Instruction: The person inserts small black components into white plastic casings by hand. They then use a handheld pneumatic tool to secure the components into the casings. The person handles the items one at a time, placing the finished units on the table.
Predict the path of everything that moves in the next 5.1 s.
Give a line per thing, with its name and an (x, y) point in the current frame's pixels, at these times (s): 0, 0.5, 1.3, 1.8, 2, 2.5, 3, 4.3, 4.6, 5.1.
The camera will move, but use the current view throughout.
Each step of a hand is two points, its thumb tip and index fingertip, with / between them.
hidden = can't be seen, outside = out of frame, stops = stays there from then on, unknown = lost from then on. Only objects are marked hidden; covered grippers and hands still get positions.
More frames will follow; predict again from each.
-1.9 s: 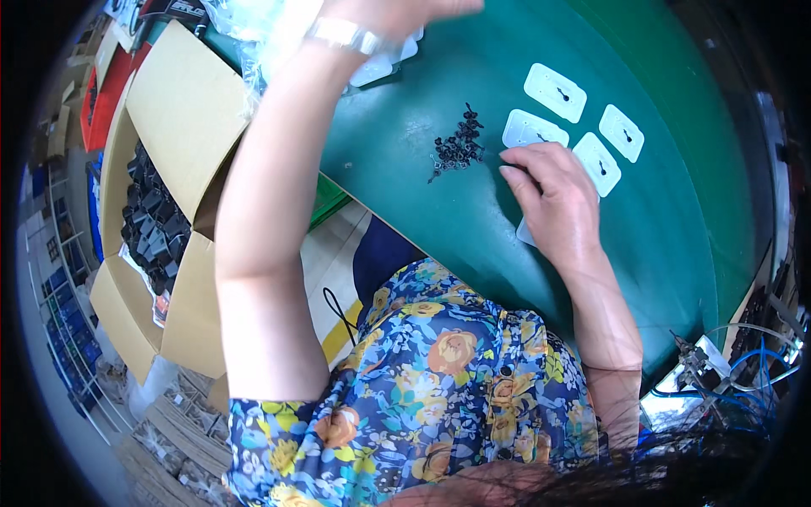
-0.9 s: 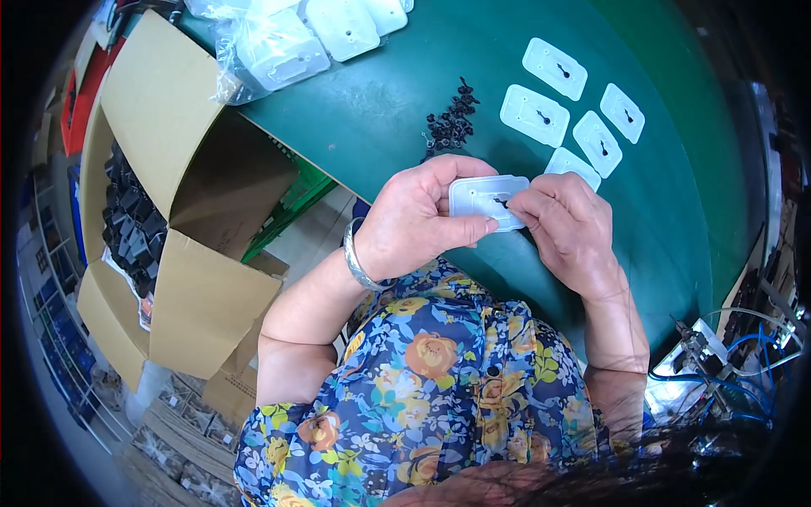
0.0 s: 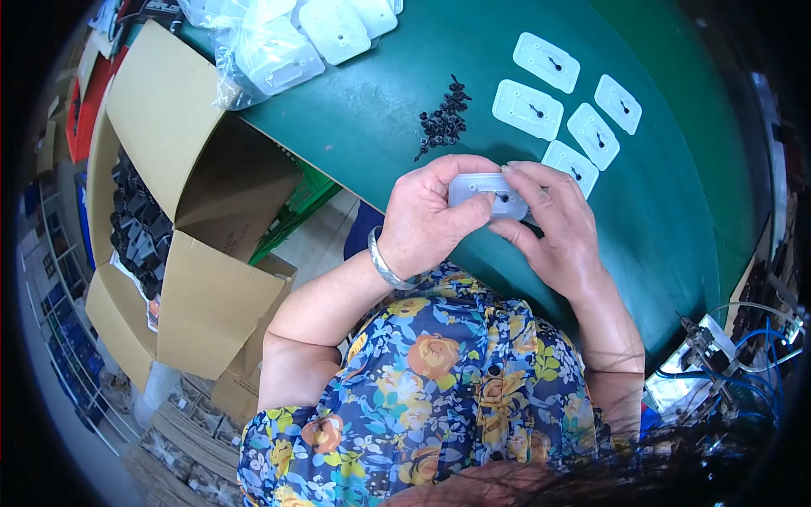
white plastic casing: (488, 198) (498, 153) (484, 176) (493, 185) stops
white plastic casing: hidden hidden (364, 93) (384, 137) (394, 126) (476, 152) (506, 184) (519, 195) (524, 196) (593, 178)
small black pin: (502, 196) (516, 160) (498, 177) (515, 191) stops
small black pin: hidden hidden hidden (472, 84) (471, 89) (503, 164) (514, 186) (527, 199) (534, 200) (602, 188)
left hand: (489, 200)/(494, 169) outside (365, 59)/(374, 38) (377, 124)/(382, 107) (378, 118)/(388, 109) (452, 144)/(462, 127) (501, 188)/(506, 158) (511, 201)/(521, 169) (512, 201)/(523, 172) (579, 181)/(576, 138)
right hand: (502, 228)/(511, 172) (513, 188)/(528, 142) (502, 206)/(515, 170) (489, 96)/(490, 89) (490, 97)/(496, 90) (514, 179)/(518, 164) (529, 206)/(530, 197) (546, 223)/(542, 204) (542, 227)/(547, 202) (581, 207)/(612, 173)

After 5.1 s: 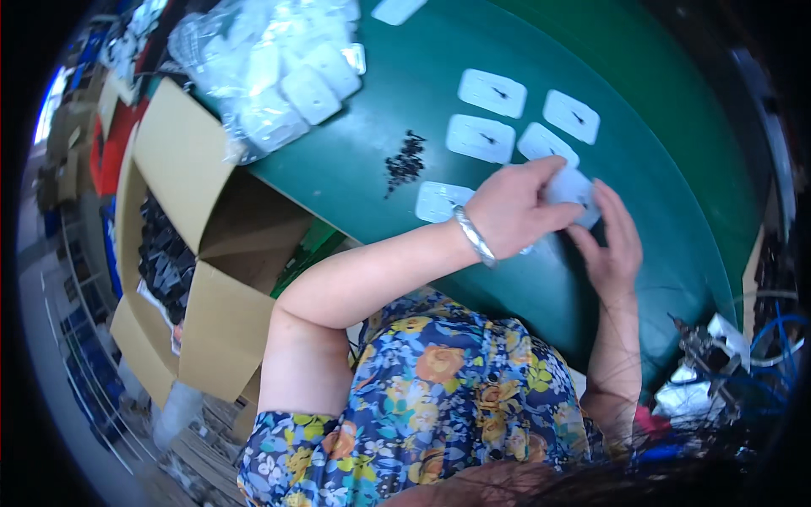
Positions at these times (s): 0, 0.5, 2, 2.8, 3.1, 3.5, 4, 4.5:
white plastic casing: (572, 196) (609, 183) stops
white plastic casing: hidden hidden (495, 196) (512, 210) (511, 211) (515, 220) (516, 222) (508, 220)
small black pin: (582, 204) (618, 191) stops
small black pin: hidden hidden (532, 201) (523, 212) (523, 215) (525, 221) (527, 221) (521, 219)
left hand: (559, 201)/(555, 160) (400, 10)/outside (485, 207)/(487, 164) (510, 223)/(511, 190) (507, 223)/(509, 194) (509, 233)/(515, 199) (511, 233)/(517, 200) (508, 222)/(514, 191)
right hand: (571, 226)/(595, 188) (604, 204)/(616, 184) (525, 208)/(534, 200) (520, 221)/(532, 214) (523, 227)/(535, 220) (534, 230)/(543, 221) (536, 230)/(545, 227) (513, 247)/(530, 195)

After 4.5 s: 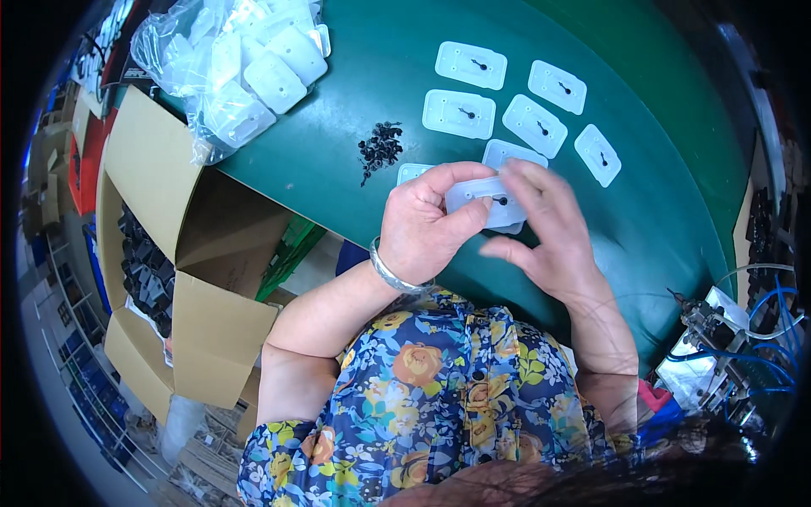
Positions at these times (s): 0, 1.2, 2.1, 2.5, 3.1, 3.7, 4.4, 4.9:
white plastic casing: (485, 203) (540, 44) stops
white plastic casing: hidden hidden (402, 156) (447, 170) (456, 172) (469, 184) (463, 35) (459, 22)
small black pin: (499, 200) (549, 45) stops
small black pin: hidden hidden (464, 127) (471, 166) (469, 175) (480, 185) (473, 34) (468, 20)
left hand: (485, 205)/(490, 172) outside (382, 171)/(378, 134) (434, 188)/(437, 150) (446, 181)/(449, 153) (456, 192)/(457, 163) outside (355, 62)/(342, 39)
right hand: (493, 230)/(507, 174) (484, 123)/(477, 94) (457, 132)/(462, 123) (469, 167)/(480, 161) (465, 175)/(482, 178) (485, 197)/(486, 157) (476, 52)/(472, 9) (443, 135)/(442, 122)

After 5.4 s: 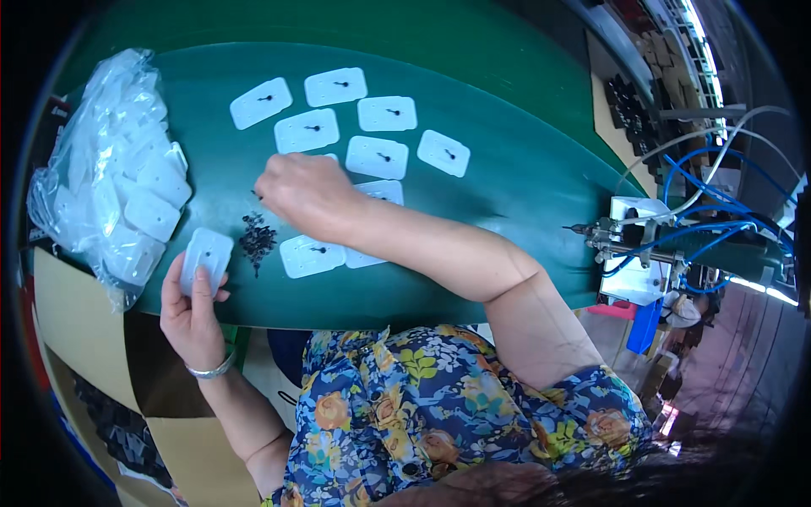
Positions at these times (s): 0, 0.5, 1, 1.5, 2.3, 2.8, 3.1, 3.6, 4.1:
white plastic casing: (207, 262) (273, 263) (280, 271) (288, 272) (292, 282) (328, 298) stops
white plastic casing: hidden hidden hidden hidden hidden hidden hidden (147, 240) (193, 269)
small black pin: (257, 194) (275, 256) (276, 268) (289, 268) (298, 276) (337, 292) stops
left hand: (198, 275)/(187, 254) (273, 275)/(267, 241) (280, 284)/(276, 249) (287, 279)/(287, 246) (291, 290)/(285, 258) (241, 277)/(219, 253) (153, 188)/(137, 177) (159, 250)/(145, 242) (211, 279)/(172, 260)
right hand: (269, 201)/(269, 197) (301, 254)/(293, 246) (313, 265)/(291, 259) (330, 263)/(304, 261) (325, 280)/(304, 261) (355, 311)/(334, 284) (350, 312)/(334, 284) (279, 224)/(274, 216) (265, 218)/(268, 212)

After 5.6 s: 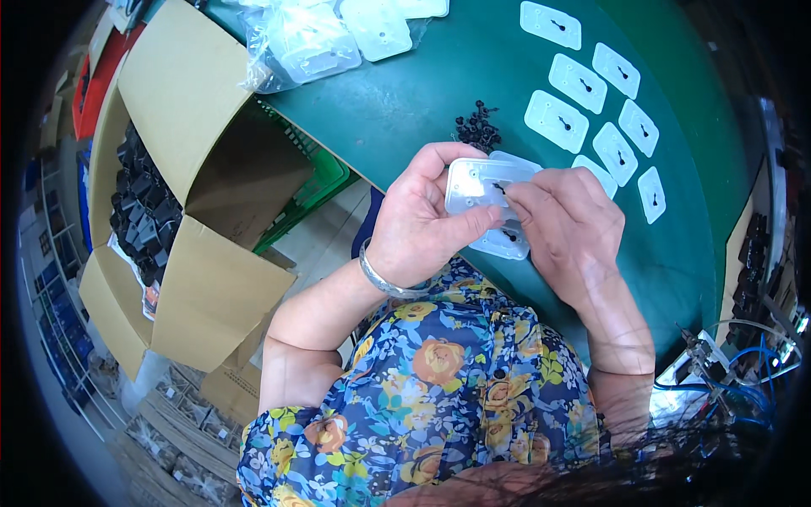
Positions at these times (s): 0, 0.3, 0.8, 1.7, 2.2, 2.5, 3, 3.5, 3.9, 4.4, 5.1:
white plastic casing: (488, 189) (489, 193) (506, 200) (518, 104) (520, 58) stops
small black pin: (501, 189) (498, 189) (522, 203) hidden hidden hidden hidden hidden (520, 57) stops
cardboard sheet with black circuit housings: hidden hidden hidden (746, 266) (746, 266) (751, 249) (741, 257) (726, 247) (698, 235) (673, 260) (671, 250)
black housing with green circuit board: hidden hidden hidden hidden hidden hidden hidden hidden hidden (668, 311) (640, 352)
left hand: (496, 213)/(486, 155) (495, 200)/(491, 162) (506, 203)/(502, 172) (623, 106)/(636, 83) (713, 214)/(729, 204) (710, 197)/(723, 192) (719, 214)/(721, 212) (686, 228)/(692, 226) (688, 213)/(696, 203) (626, 289)/(651, 267) (617, 345)/(620, 316)
right hand: (525, 212)/(518, 193) (528, 219)/(517, 194) (509, 241)/(539, 172) (568, 198)/(600, 168) (694, 272)/(705, 268) (694, 266)/(701, 262) (708, 260)/(703, 246) (689, 274)/(694, 264) (659, 321)/(662, 309) (641, 357)/(659, 366) (622, 355)/(653, 351)

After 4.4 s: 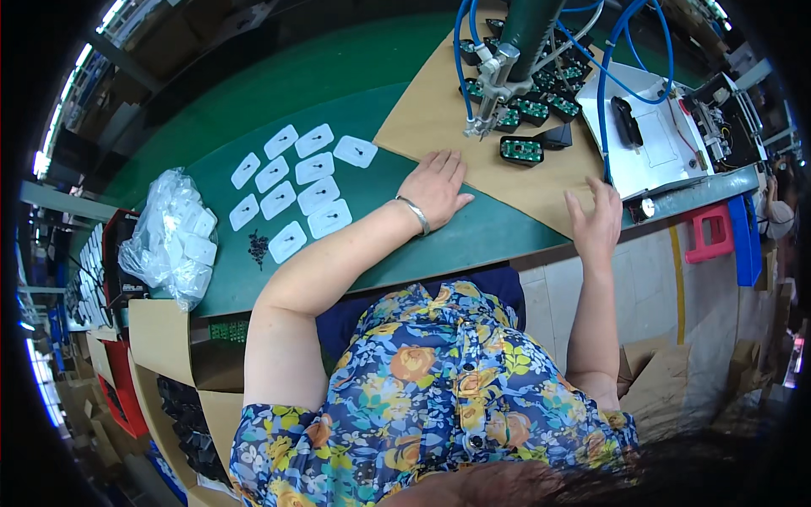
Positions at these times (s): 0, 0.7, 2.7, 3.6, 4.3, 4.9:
white plastic casing: (310, 270) (310, 270) (378, 271) (429, 251) (403, 246) (408, 243)
small black pin: (311, 262) (311, 262) (373, 264) (427, 241) (398, 238) (404, 235)
black housing with green circuit board: (521, 151) (527, 201) (360, 262) (408, 244) (383, 244) (387, 239)
green pneumatic screwdriver: (522, 44) (522, 44) (495, 85) (467, 165) (492, 174) (510, 174)
left hand: (469, 196)/(462, 161) (482, 230)/(477, 213) (367, 269)/(367, 242) (420, 245)/(427, 232) (393, 241)/(398, 230) (398, 239)/(402, 227)
right hand: (570, 198)/(591, 176) (532, 223)/(532, 184) (568, 5)/outside (521, 176)/(478, 147) (545, 174)/(502, 139) (568, 177)/(527, 136)

